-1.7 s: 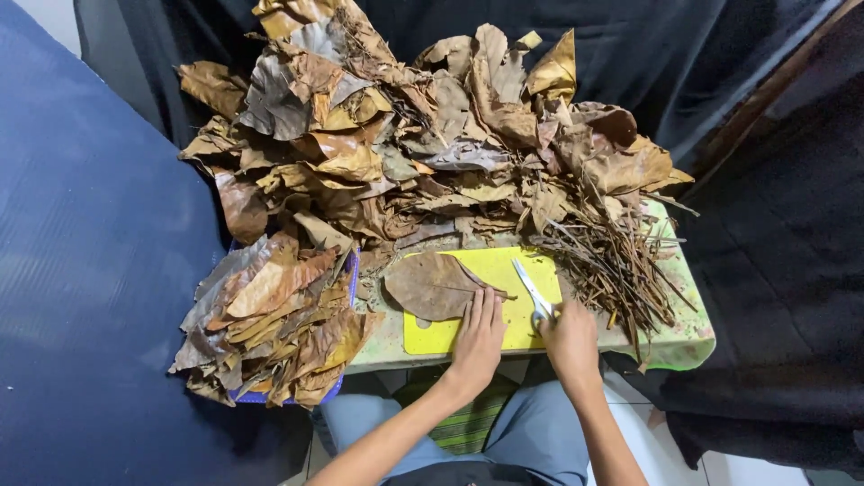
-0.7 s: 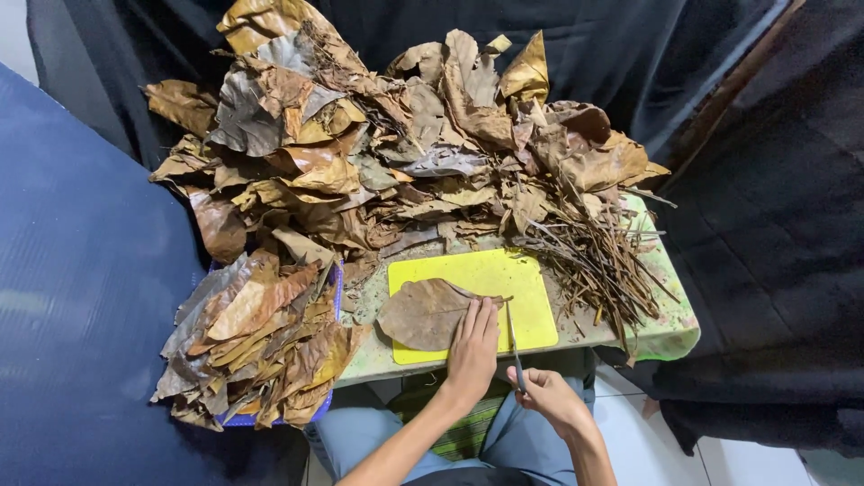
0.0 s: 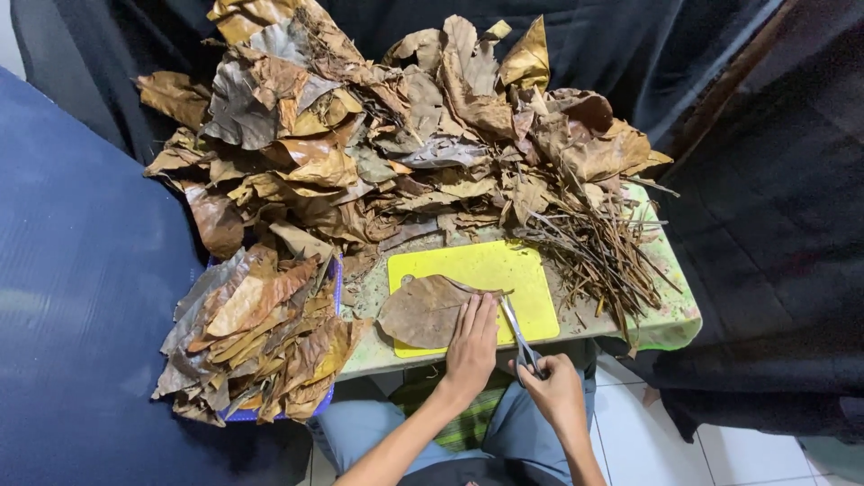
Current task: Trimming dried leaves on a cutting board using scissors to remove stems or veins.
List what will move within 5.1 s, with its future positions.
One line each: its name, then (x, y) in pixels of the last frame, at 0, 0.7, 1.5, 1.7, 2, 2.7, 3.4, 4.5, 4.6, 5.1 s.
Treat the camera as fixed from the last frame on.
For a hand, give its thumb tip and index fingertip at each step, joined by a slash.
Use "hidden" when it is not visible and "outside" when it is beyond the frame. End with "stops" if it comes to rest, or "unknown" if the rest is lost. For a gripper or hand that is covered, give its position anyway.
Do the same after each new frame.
scissors with dark handles: (521, 342) (527, 331) (516, 330) (513, 329) (516, 330) (512, 302) (487, 285) stops
flat oval brown leaf: (431, 312) (430, 312) (429, 312) (430, 312) (429, 312) (428, 312) (436, 305) (428, 280) stops
left hand: (497, 330)/(492, 300) (497, 329)/(492, 300) (494, 331)/(492, 300) (495, 330)/(492, 299) (495, 327)/(490, 299) (494, 323)/(490, 300) (500, 327)/(502, 310) (463, 334)/(473, 318) stops
right hand: (513, 366)/(537, 386) (527, 362)/(546, 371) (510, 352)/(523, 375) (509, 351)/(528, 378) (510, 350)/(531, 376) (523, 328)/(533, 324) (548, 259)/(544, 258) (482, 308)/(480, 302) stops

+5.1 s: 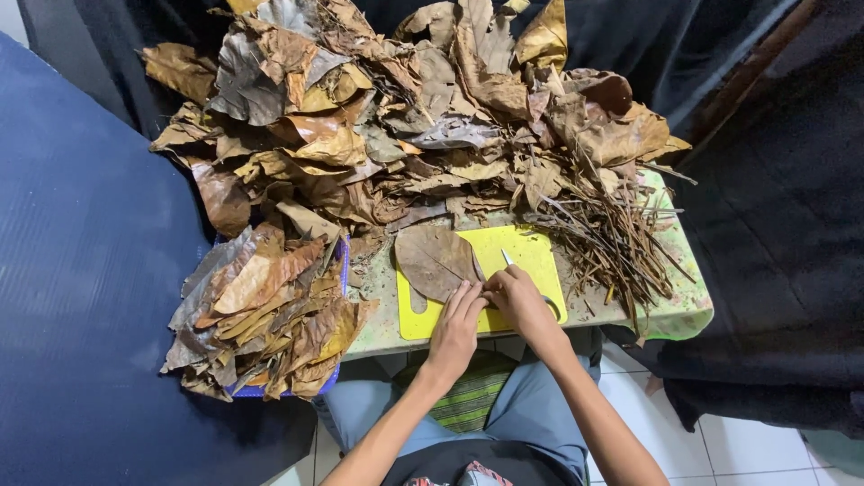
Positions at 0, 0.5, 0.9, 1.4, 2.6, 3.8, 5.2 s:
scissors with dark handles: (509, 261) (509, 261) (509, 261) (509, 261) (470, 258) (466, 253) (548, 323)
left hand: (474, 317)/(485, 302) (474, 316)/(483, 303) (474, 318)/(489, 303) (468, 318)/(493, 293) (496, 322)/(491, 290) (497, 323)/(488, 294) (494, 313)/(487, 282)
right hand: (491, 293)/(489, 292) (494, 291)/(489, 283) (497, 294)/(499, 289) (533, 290)/(536, 284) (501, 274)/(487, 255) (510, 272)/(484, 253) (577, 339)/(582, 359)

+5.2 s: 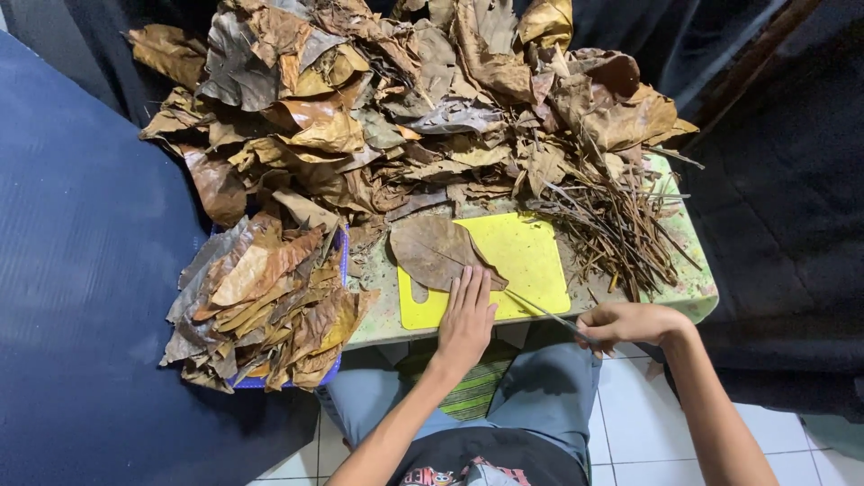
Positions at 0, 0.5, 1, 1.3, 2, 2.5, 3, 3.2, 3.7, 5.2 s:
scissors with dark handles: (558, 320) (557, 313) (552, 311) (551, 312) (549, 314) (548, 316) (545, 307) (544, 302) (539, 294) (522, 288)
right hand: (580, 328)/(585, 348) (568, 330)/(590, 344) (560, 329)/(585, 340) (556, 330)/(581, 342) (554, 326)/(582, 340) (551, 332)/(580, 342) (550, 322)/(579, 333) (549, 315)/(580, 329) (545, 305)/(574, 314) (526, 297)/(555, 308)

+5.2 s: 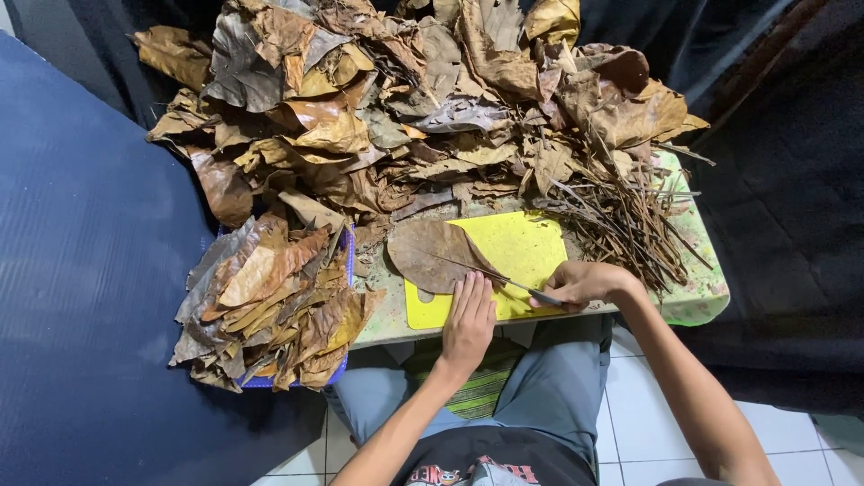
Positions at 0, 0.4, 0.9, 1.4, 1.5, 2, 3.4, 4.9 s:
scissors with dark handles: (528, 290) (522, 286) (521, 284) (514, 279) (513, 280) (512, 283) (496, 277) (485, 275)
left hand: (495, 301)/(489, 279) (496, 301)/(491, 279) (498, 302)/(492, 280) (501, 304)/(498, 282) (499, 303)/(498, 284) (471, 298)/(468, 282) (479, 302)/(472, 277) (486, 306)/(483, 281)
right hand: (532, 300)/(561, 311) (525, 303)/(555, 307) (522, 303)/(553, 304) (523, 299)/(547, 301) (526, 297)/(546, 300) (529, 298)/(545, 300) (507, 301)/(529, 297) (509, 295)/(527, 288)

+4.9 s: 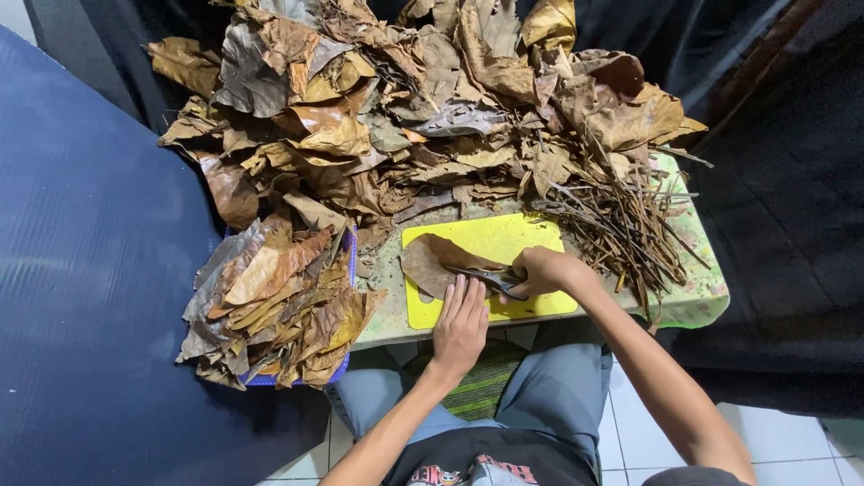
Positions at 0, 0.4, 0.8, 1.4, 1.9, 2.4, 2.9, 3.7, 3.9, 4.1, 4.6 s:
flat oval brown leaf: (444, 266) (452, 264) (451, 265) (448, 265) (451, 268) (452, 270) (452, 270) (468, 274) stops
left hand: (489, 306)/(486, 281) (474, 300)/(464, 276) (474, 301)/(465, 277) (474, 303)/(468, 279) (472, 302)/(470, 279) (469, 298)/(459, 279) (468, 299)/(459, 278) (476, 301)/(464, 276) stops
right hand: (512, 295)/(530, 288) (515, 300)/(539, 295) (508, 303)/(537, 299) (500, 301)/(528, 299) (502, 299)/(528, 298) (496, 300)/(521, 298) (494, 297)/(518, 297) (498, 303)/(523, 303) (499, 307)/(526, 306) (497, 308)/(525, 312) (493, 309)/(515, 312)

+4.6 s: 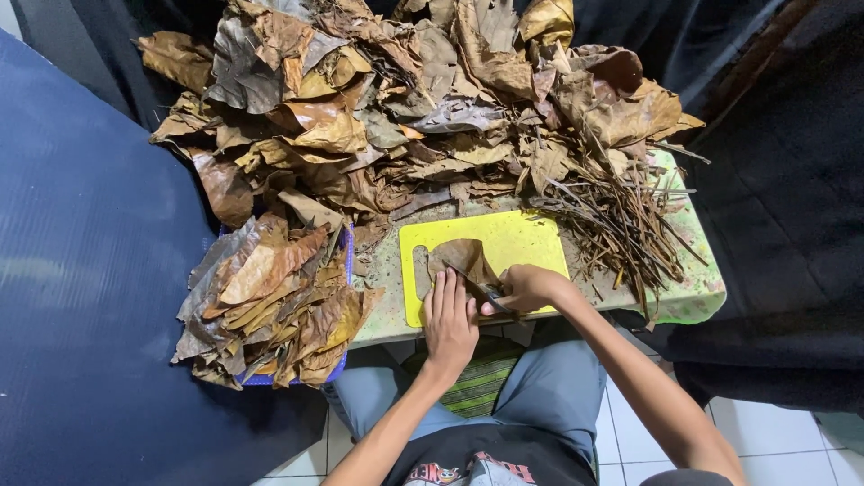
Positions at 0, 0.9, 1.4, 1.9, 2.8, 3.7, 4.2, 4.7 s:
scissors with dark handles: (481, 289) (473, 279) (465, 274) (457, 266) (594, 302) (588, 307) (582, 307) (582, 311)
left hand: (475, 300)/(463, 275) (474, 302)/(465, 280) (472, 304)/(465, 278) (473, 301)/(465, 280) (500, 295)/(499, 267) (504, 290)/(509, 277) (502, 286)/(503, 282) (499, 285)/(500, 282)
right hand: (492, 307)/(514, 311) (484, 295)/(510, 296) (482, 292)/(500, 290) (478, 284)/(491, 280) (612, 320)/(637, 330) (595, 327)/(626, 339) (591, 328)/(618, 341) (589, 331)/(615, 344)

